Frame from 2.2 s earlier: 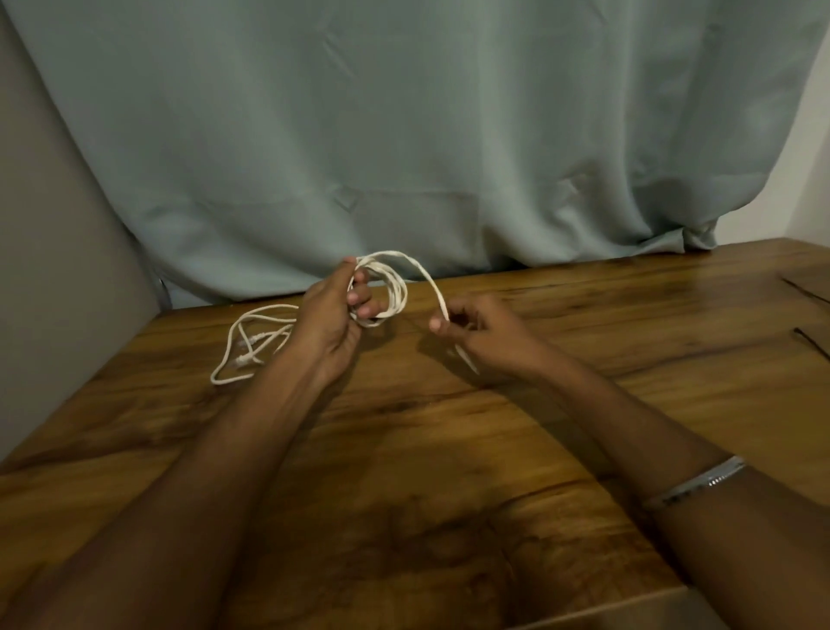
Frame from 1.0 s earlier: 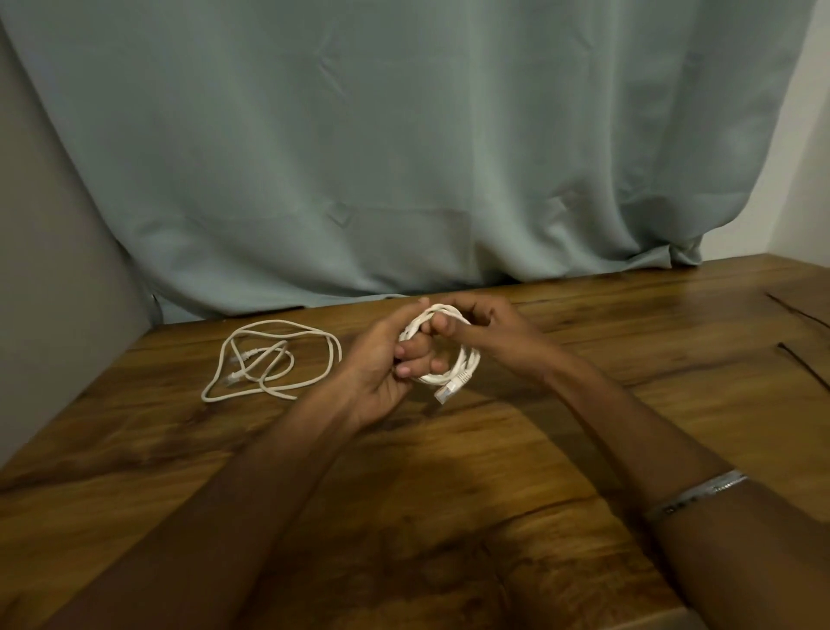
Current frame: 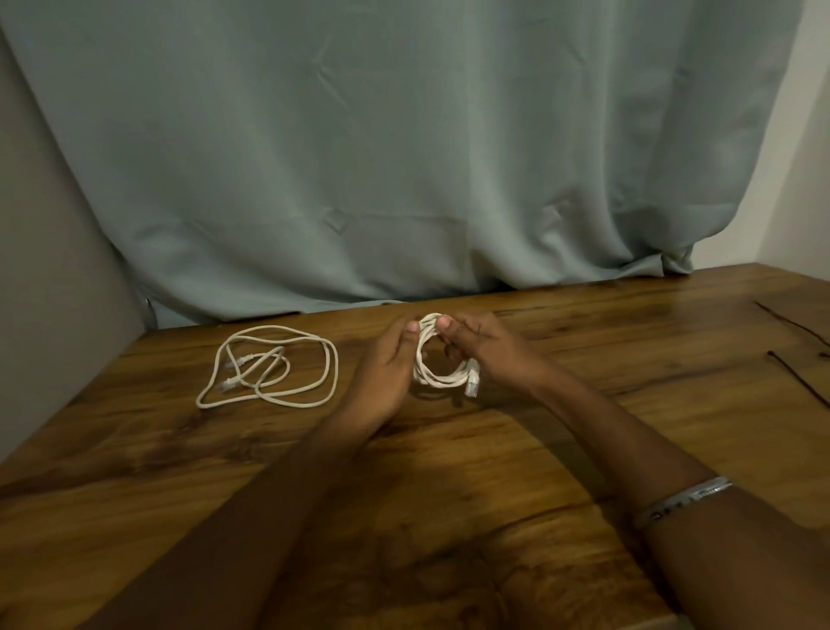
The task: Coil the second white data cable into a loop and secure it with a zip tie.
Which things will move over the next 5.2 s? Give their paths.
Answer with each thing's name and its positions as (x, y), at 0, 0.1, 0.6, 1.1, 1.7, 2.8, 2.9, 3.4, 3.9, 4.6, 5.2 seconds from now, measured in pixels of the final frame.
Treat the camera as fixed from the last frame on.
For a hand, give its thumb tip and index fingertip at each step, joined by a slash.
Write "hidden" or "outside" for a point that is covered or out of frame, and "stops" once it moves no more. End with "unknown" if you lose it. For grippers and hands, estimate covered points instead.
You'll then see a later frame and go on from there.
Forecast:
white data cable: (445, 353) (446, 361) (480, 367) (591, 351) (603, 370) (469, 367) (470, 369) (463, 370) (465, 373) (401, 336) (438, 320)
black zip tie: (803, 381) (803, 381) (803, 381) (803, 381) (802, 370) (500, 265) (500, 270) (496, 291) (467, 315) (432, 344) (437, 319)
left hand: (418, 320)/(435, 314) (426, 324)/(432, 307) (472, 321)/(483, 350) (571, 320)/(580, 340) (584, 336)/(593, 360) (454, 335)/(453, 320) (454, 337)/(461, 334) (447, 336)/(456, 336) (456, 339)/(461, 334) (379, 314)/(377, 323) (438, 311)/(427, 315)
right hand: (437, 320)/(439, 350) (435, 327)/(442, 358) (479, 321)/(485, 347) (629, 289)/(642, 330) (814, 372)/(815, 375) (487, 290)/(486, 290) (487, 292)/(486, 292) (491, 292)/(503, 311) (460, 329)/(463, 329) (445, 336)/(462, 363) (440, 327)/(442, 341)

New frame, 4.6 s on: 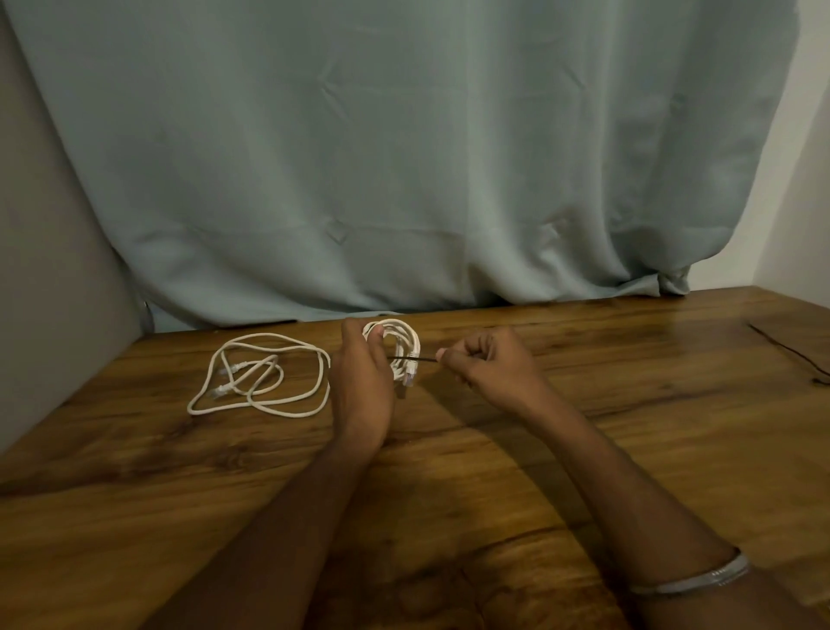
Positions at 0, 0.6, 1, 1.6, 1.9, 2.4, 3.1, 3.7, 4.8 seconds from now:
white data cable: (394, 348) (430, 334) (435, 338) (433, 341) (421, 350) (406, 362) (427, 381) (429, 385) (431, 387)
black zip tie: (418, 360) (420, 334) (422, 316) (423, 325) (444, 370) (412, 340) (447, 384) (451, 386) (452, 379)
left hand: (373, 326)/(371, 334) (430, 325)/(419, 329) (443, 335)/(429, 320) (438, 326)/(440, 327) (413, 320)/(428, 326) (393, 327)/(406, 333) (424, 339)/(429, 343) (429, 344)/(434, 343) (432, 348)/(435, 360)
right hand: (437, 349)/(453, 377) (433, 341)/(434, 355) (443, 327)/(447, 344) (438, 329)/(437, 343) (422, 342)/(420, 357) (446, 336)/(422, 320) (456, 318)/(449, 330) (464, 321)/(456, 338) (470, 325)/(462, 341)

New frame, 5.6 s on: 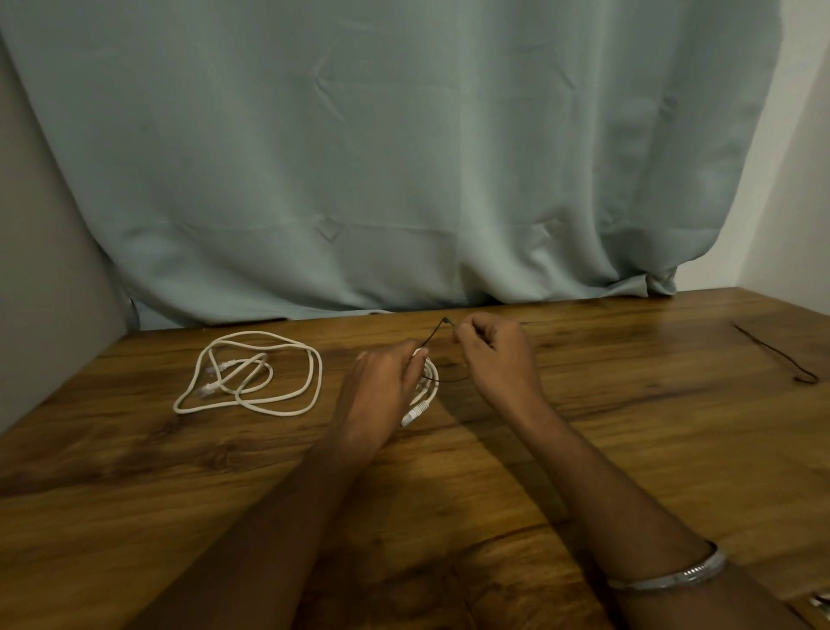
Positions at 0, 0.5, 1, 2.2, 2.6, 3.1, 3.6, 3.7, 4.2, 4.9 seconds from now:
white data cable: (423, 387) (424, 388) (424, 389) (438, 393) (436, 392) (424, 401) (424, 403) (423, 400) (445, 398) (444, 406)
black zip tie: (445, 381) (445, 377) (444, 382) (442, 375) (446, 371) (441, 353) (466, 319) (468, 310) (492, 299) (493, 307)
left hand: (424, 348)/(429, 358) (425, 349)/(428, 364) (427, 350)/(426, 369) (436, 345)/(451, 346) (441, 343)/(455, 349) (432, 361)/(445, 358) (430, 363)/(444, 366) (426, 361)/(440, 363) (448, 359)/(467, 364) (457, 372)/(462, 370)
right hand: (460, 326)/(457, 349) (464, 321)/(458, 343) (455, 330)/(458, 357) (441, 343)/(440, 335) (447, 342)/(446, 336) (471, 303)/(473, 306) (455, 309)/(455, 305) (436, 338)/(436, 343) (471, 308)/(470, 329) (467, 316)/(462, 338)

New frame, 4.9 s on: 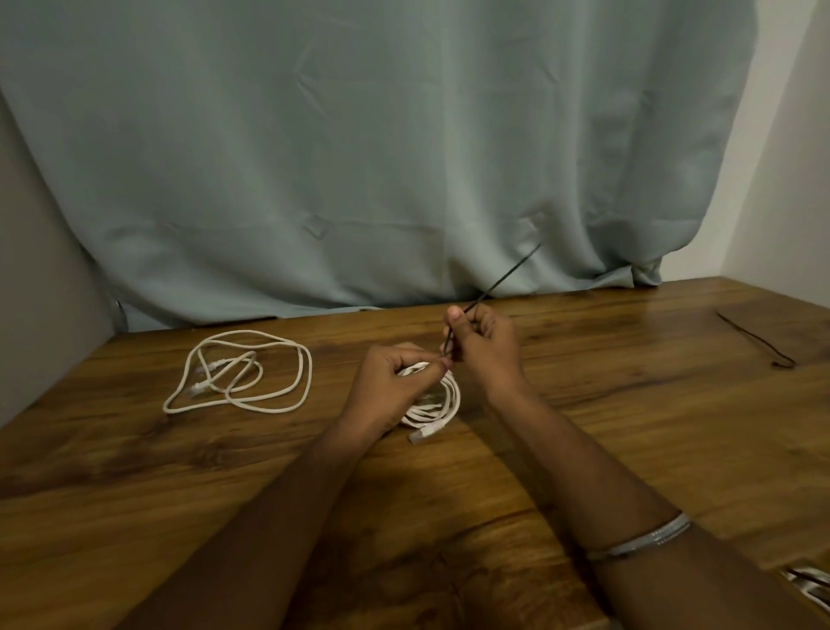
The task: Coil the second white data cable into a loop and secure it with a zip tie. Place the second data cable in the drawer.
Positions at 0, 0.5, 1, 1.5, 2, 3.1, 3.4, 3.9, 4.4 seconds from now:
white data cable: (432, 399) (445, 396) (413, 373) (419, 377) (404, 373) (430, 382) (431, 377) (625, 388) outside
black zip tie: (479, 300) (482, 297) (388, 276) (409, 396) (393, 390) (429, 354) (431, 348) (610, 332) outside
left hand: (444, 364)/(449, 363) (441, 359)/(452, 355) (397, 337)/(407, 323) (421, 361)/(406, 344) (412, 359)/(399, 350) (433, 370)/(425, 349) (434, 363)/(426, 339) (620, 361)/(619, 359) outside
right hand: (453, 310)/(448, 332) (455, 307)/(450, 329) (413, 354)/(413, 354) (425, 349)/(427, 366) (400, 384)/(404, 363) (424, 380)/(430, 370) (429, 388)/(422, 371) (674, 381)/(644, 386) outside

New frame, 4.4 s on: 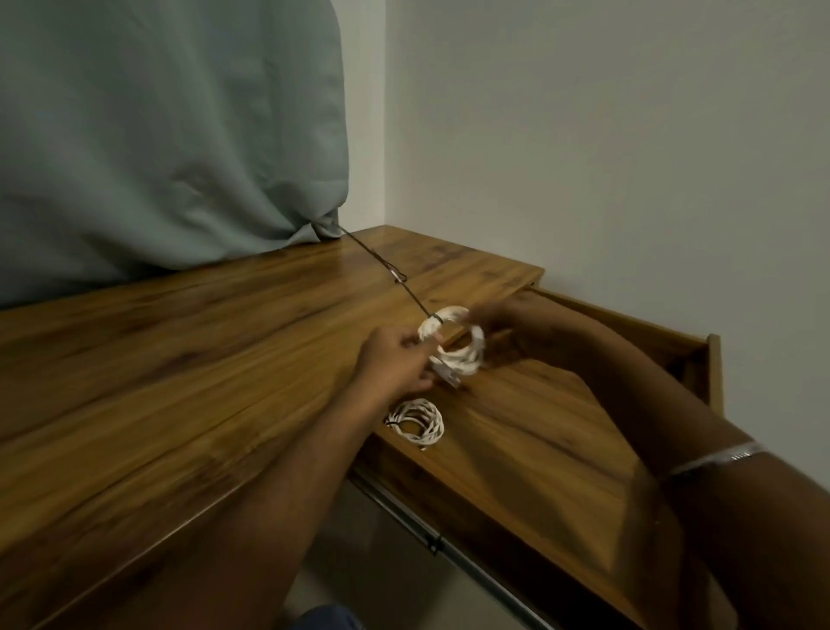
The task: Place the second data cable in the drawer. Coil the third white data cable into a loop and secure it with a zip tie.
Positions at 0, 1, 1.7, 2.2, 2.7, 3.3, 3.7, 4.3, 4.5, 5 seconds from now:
white data cable: (451, 343) (451, 387) (452, 382) (441, 373) hidden hidden hidden hidden hidden hidden
black zip tie: (393, 273) (433, 378) hidden hidden hidden hidden hidden hidden hidden hidden
left hand: (438, 337)/(433, 340) (441, 410)/(439, 389) (446, 392)/(451, 363) (269, 342)/(270, 341) outside outside outside outside outside outside
right hand: (465, 322)/(463, 327) (456, 370)/(464, 375) (475, 327)/(476, 343) (311, 318)/(323, 339) outside outside (11, 293)/(10, 301) outside (4, 370)/outside outside

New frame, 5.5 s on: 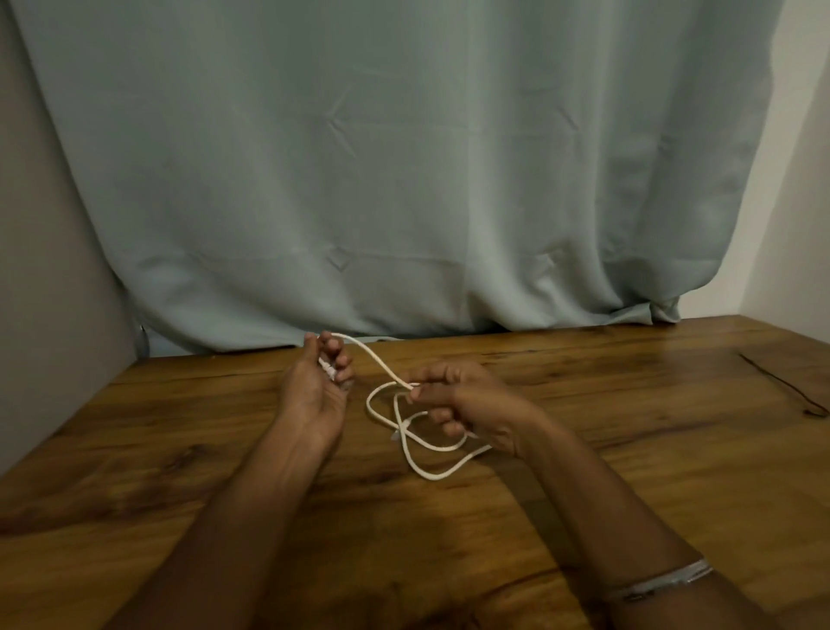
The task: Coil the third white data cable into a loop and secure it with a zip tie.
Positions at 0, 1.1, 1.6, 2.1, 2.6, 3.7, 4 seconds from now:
white data cable: (409, 416) (408, 399) (380, 396) (402, 428) (410, 422) (386, 426) (399, 442)
left hand: (310, 332)/(327, 336) (345, 318)/(349, 330) (297, 313)/(315, 320) (382, 356)/(400, 378) (411, 356)/(413, 383) (367, 333)/(380, 359) (418, 369)/(428, 406)
right hand: (417, 390)/(401, 381) (441, 352)/(433, 347) (415, 369)/(406, 369) (394, 396)/(384, 394) (414, 372)/(402, 373) (382, 417)/(374, 402) (406, 410)/(430, 373)

